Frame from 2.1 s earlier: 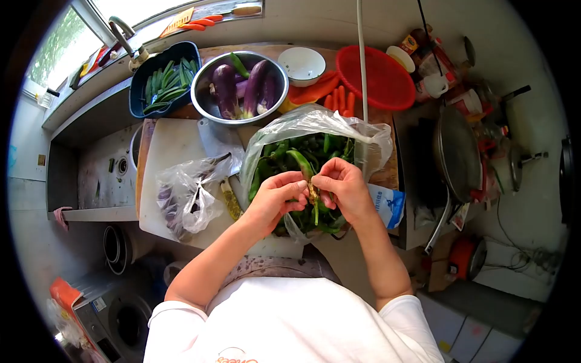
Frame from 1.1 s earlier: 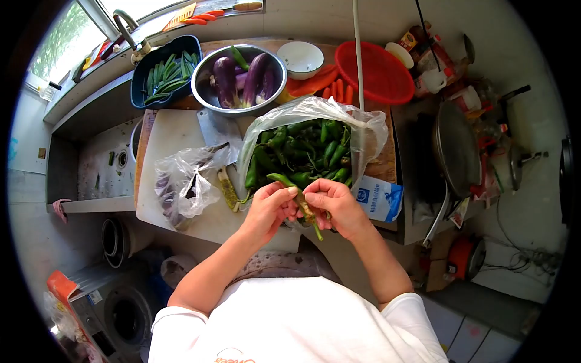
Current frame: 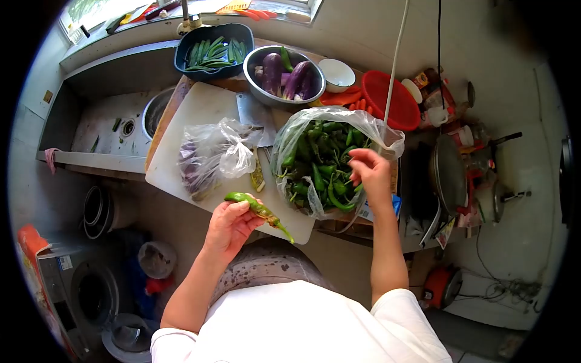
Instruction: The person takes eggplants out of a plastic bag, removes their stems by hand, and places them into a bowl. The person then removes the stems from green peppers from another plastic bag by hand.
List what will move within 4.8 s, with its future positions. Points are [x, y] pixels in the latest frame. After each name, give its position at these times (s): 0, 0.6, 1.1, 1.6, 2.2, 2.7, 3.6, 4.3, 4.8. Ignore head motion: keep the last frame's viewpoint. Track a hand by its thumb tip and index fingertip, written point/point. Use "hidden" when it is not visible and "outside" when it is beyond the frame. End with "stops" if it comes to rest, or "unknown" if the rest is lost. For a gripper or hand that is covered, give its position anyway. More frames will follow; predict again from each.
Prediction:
clear plastic bag of green peppers: [327, 162] [327, 163] [328, 158] [328, 158] [328, 158] [328, 158] [328, 158] [328, 158] [339, 154]
long blemished green pepper: [261, 211] [242, 234] [162, 281] [146, 312] [145, 318] [128, 326] [134, 299] [277, 73] hidden
left hand: [244, 203]/[252, 199] [226, 227]/[236, 220] [155, 281]/[157, 278] [146, 314]/[144, 311] [141, 319]/[144, 319] [121, 325]/[132, 324] [130, 301]/[131, 294] [273, 70]/[272, 62] [328, 157]/[331, 146]
right hand: [351, 163]/[348, 155] [352, 151]/[352, 147] [156, 258]/[152, 250] [144, 306]/[142, 303] [151, 320]/[148, 315] [129, 288]/[134, 296] [141, 263]/[139, 252] [341, 190]/[335, 184] [387, 107]/[375, 103]

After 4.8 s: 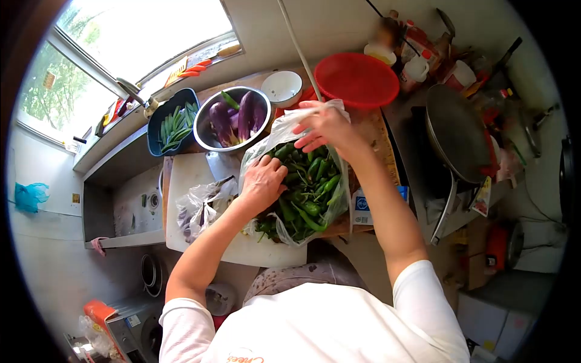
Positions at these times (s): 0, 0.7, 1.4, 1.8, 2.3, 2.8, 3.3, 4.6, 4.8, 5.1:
short green pepper: hidden hidden [318, 230] [377, 299] [396, 282] [286, 247] hidden [280, 247] [275, 223] [276, 216]
left hand: [283, 187]/[281, 176] [286, 188]/[285, 169] [310, 233]/[311, 232] [371, 302]/[367, 299] [373, 286]/[380, 283] [230, 242]/[236, 231] [220, 213]/[224, 209] [265, 255]/[267, 253] [259, 239]/[264, 244] [234, 187]/[242, 185]
right hand: [299, 116]/[296, 114] [302, 176]/[295, 164] [325, 234]/[321, 227] [385, 300]/[380, 296] [403, 282]/[398, 275] [294, 241]/[291, 241] [260, 205]/[264, 204] [282, 261]/[276, 260] [271, 240]/[269, 235] [256, 192]/[259, 181]

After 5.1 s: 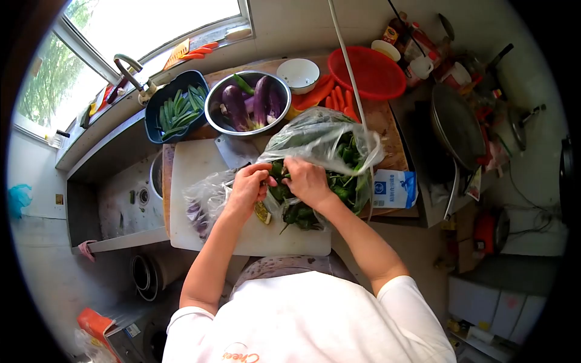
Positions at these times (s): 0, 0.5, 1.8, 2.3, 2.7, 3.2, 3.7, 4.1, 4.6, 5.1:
plump green pepper: [280, 172] [306, 196] hidden hidden hidden hidden hidden hidden hidden hidden
handful of green peppers: hidden hidden [305, 202] [320, 236] [328, 177] [336, 164] [336, 197] [338, 216] [334, 202] [338, 184]
left hand: [266, 172]/[273, 170] [291, 188]/[296, 189] [299, 201]/[299, 202] [310, 238]/[306, 241] [299, 196]/[303, 194] [313, 187]/[314, 188] [322, 217]/[321, 213] [325, 238]/[324, 234] [304, 199]/[307, 201] [321, 196]/[321, 201]
right hand: [286, 178]/[291, 166] [315, 210]/[304, 194] [310, 201]/[306, 197] [326, 227]/[314, 224] [325, 177]/[330, 171] [330, 172]/[326, 159] [326, 196]/[328, 198] [334, 213]/[331, 213] [330, 208]/[339, 197] [331, 189]/[337, 186]

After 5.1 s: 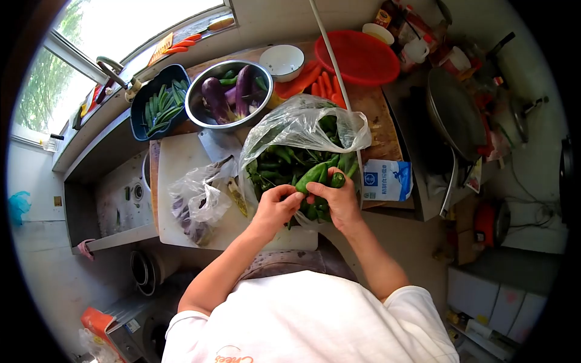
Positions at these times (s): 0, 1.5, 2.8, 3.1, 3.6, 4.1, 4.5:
handful of green peppers: [320, 178] [310, 188] [169, 297] [149, 323] [116, 295] [99, 238] [102, 230]
bunch of pepper stems: hidden [282, 219] hidden hidden hidden [90, 246] [91, 235]
left hand: [300, 191]/[302, 196] [294, 204]/[299, 211] [163, 306]/[170, 306] [149, 332]/[149, 331] [113, 304]/[115, 303] [85, 247]/[92, 241] [85, 234]/[93, 233]
right hand: [311, 184]/[318, 180] [305, 190]/[305, 181] [164, 297]/[165, 297] [147, 324]/[147, 322] [112, 293]/[114, 294] [102, 233]/[102, 236] [106, 226]/[105, 232]

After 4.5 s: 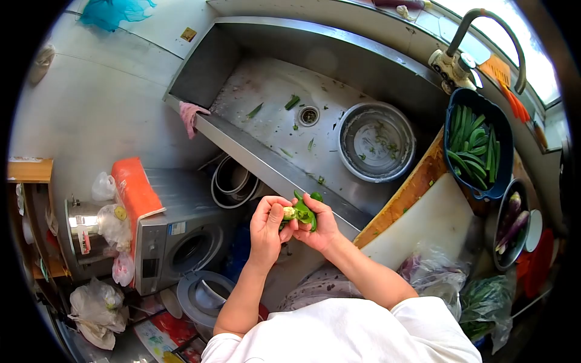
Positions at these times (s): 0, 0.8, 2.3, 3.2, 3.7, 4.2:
handful of green peppers: [306, 211] [296, 261] hidden hidden hidden hidden
bunch of pepper stems: [288, 214] [244, 280] [277, 282] hidden hidden hidden
left hand: [275, 203]/[287, 205] [246, 268]/[248, 271] [268, 271]/[274, 273] [361, 324]/[364, 321] [441, 346]/[445, 346] [506, 335]/[508, 336]
right hand: [305, 194]/[297, 202] [294, 247]/[292, 246] [509, 277]/[516, 264] outside [460, 342]/[462, 337] [495, 341]/[498, 338]

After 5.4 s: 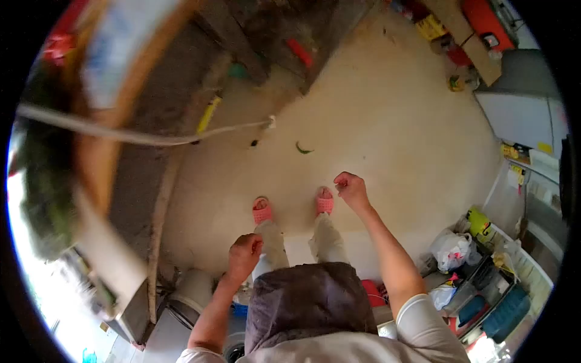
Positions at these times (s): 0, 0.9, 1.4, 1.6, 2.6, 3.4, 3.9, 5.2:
clear plastic bag of green peppers: [44, 172] [44, 172] [44, 172] [44, 172] [44, 172] [44, 172] [44, 172] [40, 159]
thin curved green pepper: [302, 149] [292, 203] [313, 277] [301, 308] [121, 293] [43, 294] hidden hidden
left hand: [260, 244]/[259, 239] [282, 218]/[281, 211] [296, 311]/[295, 304] [282, 344]/[282, 338] [115, 311]/[107, 310] unknown
right hand: [338, 189]/[336, 181] [296, 212]/[287, 182] [301, 305]/[301, 291] [283, 344]/[282, 330] [102, 323]/[99, 316] unknown

